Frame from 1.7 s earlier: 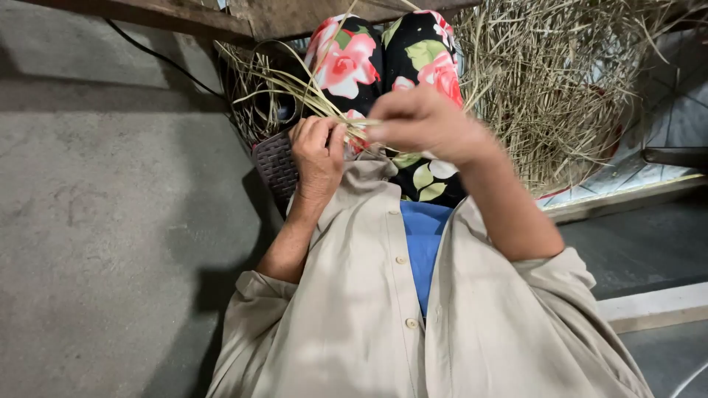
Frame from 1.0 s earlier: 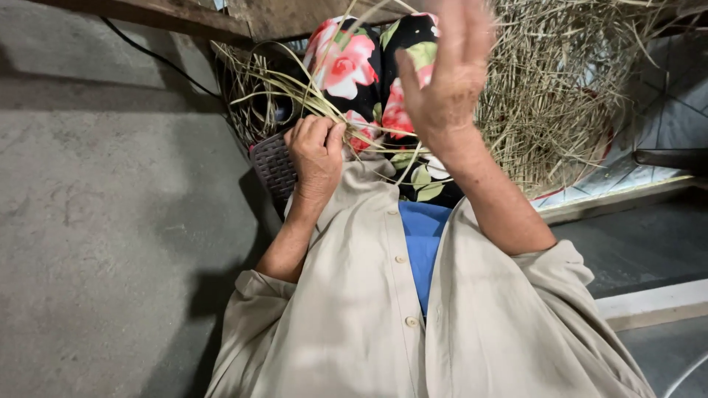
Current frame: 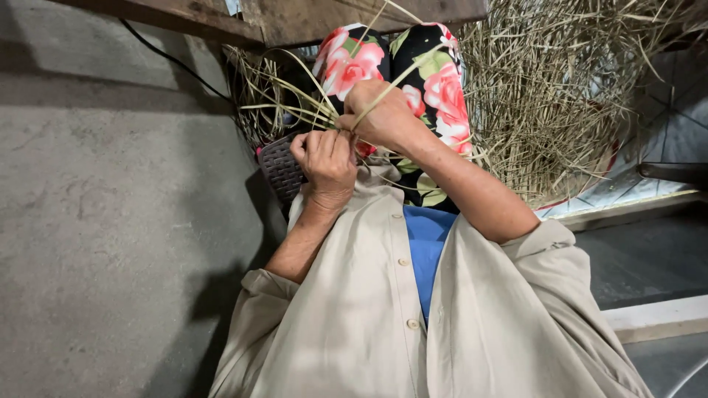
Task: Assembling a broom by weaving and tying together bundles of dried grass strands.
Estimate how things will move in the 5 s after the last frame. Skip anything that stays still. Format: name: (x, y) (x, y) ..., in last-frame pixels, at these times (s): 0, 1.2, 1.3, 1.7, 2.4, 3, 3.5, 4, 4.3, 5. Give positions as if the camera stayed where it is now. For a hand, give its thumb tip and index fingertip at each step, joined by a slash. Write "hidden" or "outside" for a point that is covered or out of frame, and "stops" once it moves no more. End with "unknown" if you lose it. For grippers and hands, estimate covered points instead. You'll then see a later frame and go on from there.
left hand: (349, 136)/(348, 142) (348, 132)/(341, 136) (348, 133)/(342, 133) (348, 133)/(341, 141) (351, 127)/(342, 136) (254, 47)/(237, 39) (392, 190)/(396, 183) (348, 129)/(341, 120) (349, 135)/(342, 130) (343, 131)/(338, 131)
right hand: (341, 125)/(352, 126) (352, 140)/(350, 138) (353, 150)/(348, 138) (315, 199)/(298, 189) (357, 148)/(354, 140) (360, 142)/(356, 138) (358, 147)/(355, 136) (358, 140)/(352, 133) (358, 139)/(354, 134) (363, 135)/(355, 128)

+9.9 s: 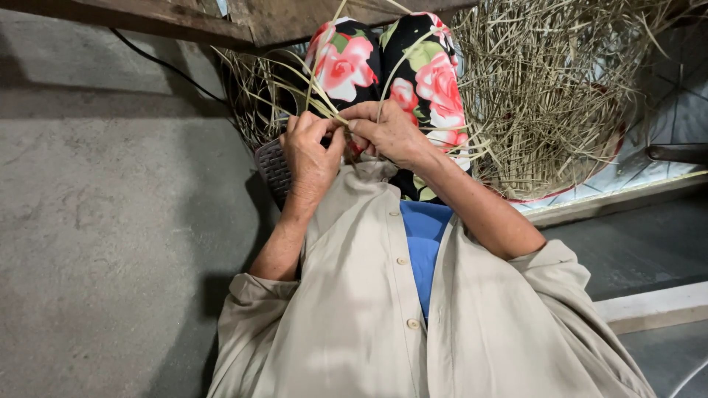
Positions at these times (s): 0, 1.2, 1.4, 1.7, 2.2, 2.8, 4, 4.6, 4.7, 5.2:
long dried grass strand: hidden hidden hidden hidden hidden hidden hidden outside outside (323, 114)
left hand: (343, 133)/(337, 133) (340, 124)/(337, 133) (344, 125)/(335, 130) (344, 125)/(336, 130) (239, 30)/(237, 29) (335, 122)/(331, 131) (349, 119)/(334, 137) (349, 118)/(334, 137) (349, 118)/(334, 135) (373, 132)/(366, 124)
right hand: (350, 125)/(339, 116) (429, 69)/outside (338, 165)/(343, 155) (358, 151)/(352, 141) (358, 148)/(349, 141) (354, 145)/(346, 139) outside outside outside (376, 126)/(370, 123)

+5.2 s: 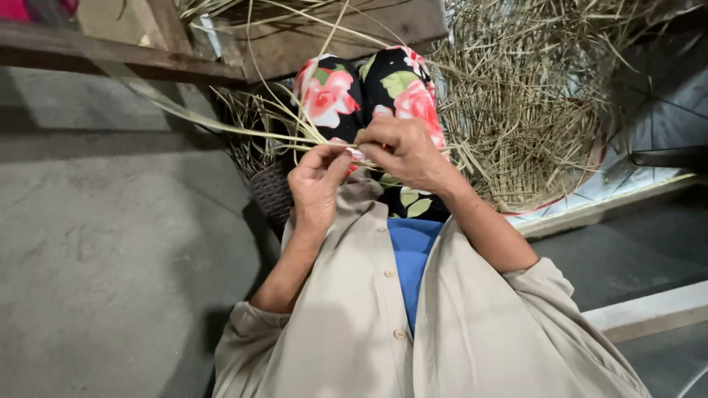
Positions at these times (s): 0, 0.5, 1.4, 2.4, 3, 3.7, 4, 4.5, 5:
long dried grass strand: (310, 140) (311, 151) (306, 149) (334, 119) (321, 149) (311, 161) (287, 122) (297, 160) (288, 143)
left hand: (357, 154)/(350, 147) (340, 154)/(334, 156) (365, 161)/(366, 158) (267, 128)/(243, 107) (364, 165)/(351, 156) (261, 190)/(245, 199) (359, 158)/(343, 137) (347, 157)/(344, 164) (358, 144)/(354, 156)
right hand: (359, 148)/(353, 146) (373, 137)/(367, 134) (371, 159)/(373, 162) (408, 153)/(408, 153) (363, 157)/(357, 155) (423, 117)/(419, 114) (382, 149)/(376, 143) (397, 130)/(393, 129) (365, 158)/(360, 138)

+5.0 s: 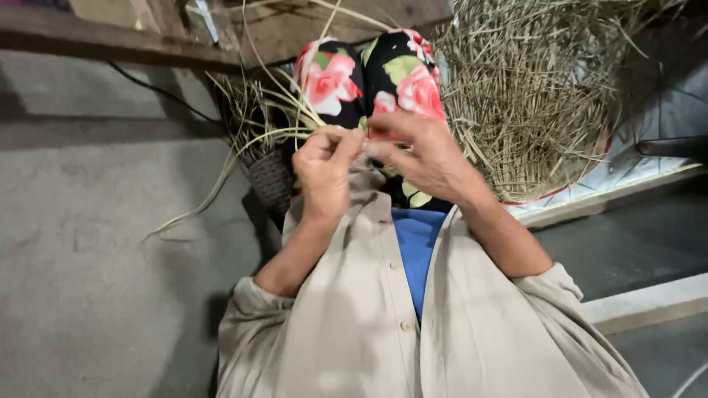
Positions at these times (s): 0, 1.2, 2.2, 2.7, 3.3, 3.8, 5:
long dried grass strand: (288, 132) (302, 127) (295, 136) (338, 143) (299, 165) (353, 142) (325, 153)
left hand: (360, 132)/(356, 146) (343, 125)/(341, 139) (373, 154)/(372, 154) (293, 124)/(298, 128) (368, 150)/(369, 153) (318, 127)/(320, 129) (362, 141)/(363, 142)
right hand: (368, 147)/(362, 126) (428, 116)/(421, 99) (383, 167)/(378, 168) (467, 172)/(464, 164) (375, 160)/(373, 157) (441, 179)/(442, 187) (372, 148)/(368, 140)

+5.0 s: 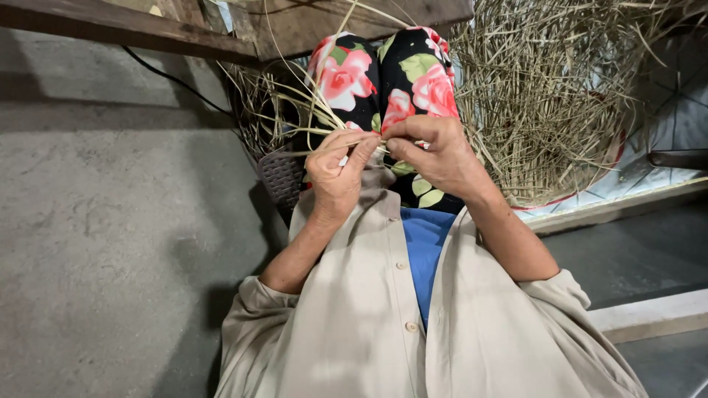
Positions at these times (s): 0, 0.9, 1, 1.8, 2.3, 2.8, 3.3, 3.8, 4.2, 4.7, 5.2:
long dried grass strand: (337, 147) (307, 72) (301, 83) (331, 135) (335, 114) (340, 136) (325, 107) (325, 117) (343, 137) (356, 132) (348, 114)
left hand: (376, 136)/(376, 137) (256, 110)/(255, 91) (356, 140)/(344, 116) (287, 145)/(277, 142) (388, 152)/(399, 131) (289, 70)/(297, 78) (355, 98)/(349, 101) (355, 99)/(354, 115) (393, 125)/(387, 140) (367, 114)/(361, 142) (212, 93)/(227, 98)
right hand: (385, 144)/(381, 135) (438, 110)/(428, 106) (413, 125)/(406, 118) (444, 97)/(440, 96) (400, 127)/(394, 122) (438, 205)/(443, 206) (478, 103)/(475, 89) (460, 151)/(457, 140) (402, 160)/(398, 125) (428, 172)/(426, 172) (492, 140)/(482, 137)

